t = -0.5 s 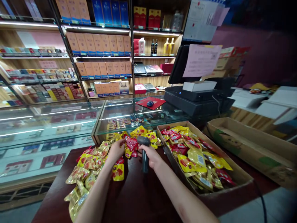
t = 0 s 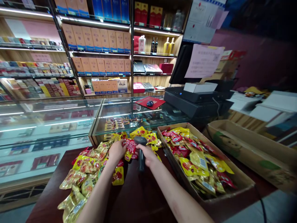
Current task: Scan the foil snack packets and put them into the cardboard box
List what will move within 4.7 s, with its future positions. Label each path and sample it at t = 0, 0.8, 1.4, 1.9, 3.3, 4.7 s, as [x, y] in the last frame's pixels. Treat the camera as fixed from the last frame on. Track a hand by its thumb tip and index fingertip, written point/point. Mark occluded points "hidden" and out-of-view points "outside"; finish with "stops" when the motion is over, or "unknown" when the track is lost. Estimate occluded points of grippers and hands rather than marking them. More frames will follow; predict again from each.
dark gray barcode scanner: [141, 151] [152, 150] [149, 151] [148, 165] [146, 181] [215, 150]
red foil snack packet: [130, 146] [138, 150] [139, 148] [133, 139] [135, 137] [188, 140]
left hand: [127, 144]/[125, 141] [137, 154]/[136, 147] [140, 149]/[138, 147] [133, 141]/[131, 139] [135, 139]/[135, 136] [187, 137]/[181, 133]
right hand: [136, 147]/[137, 147] [146, 149]/[145, 148] [144, 149]/[143, 146] [139, 162]/[140, 159] [133, 175]/[136, 177] [205, 144]/[202, 139]

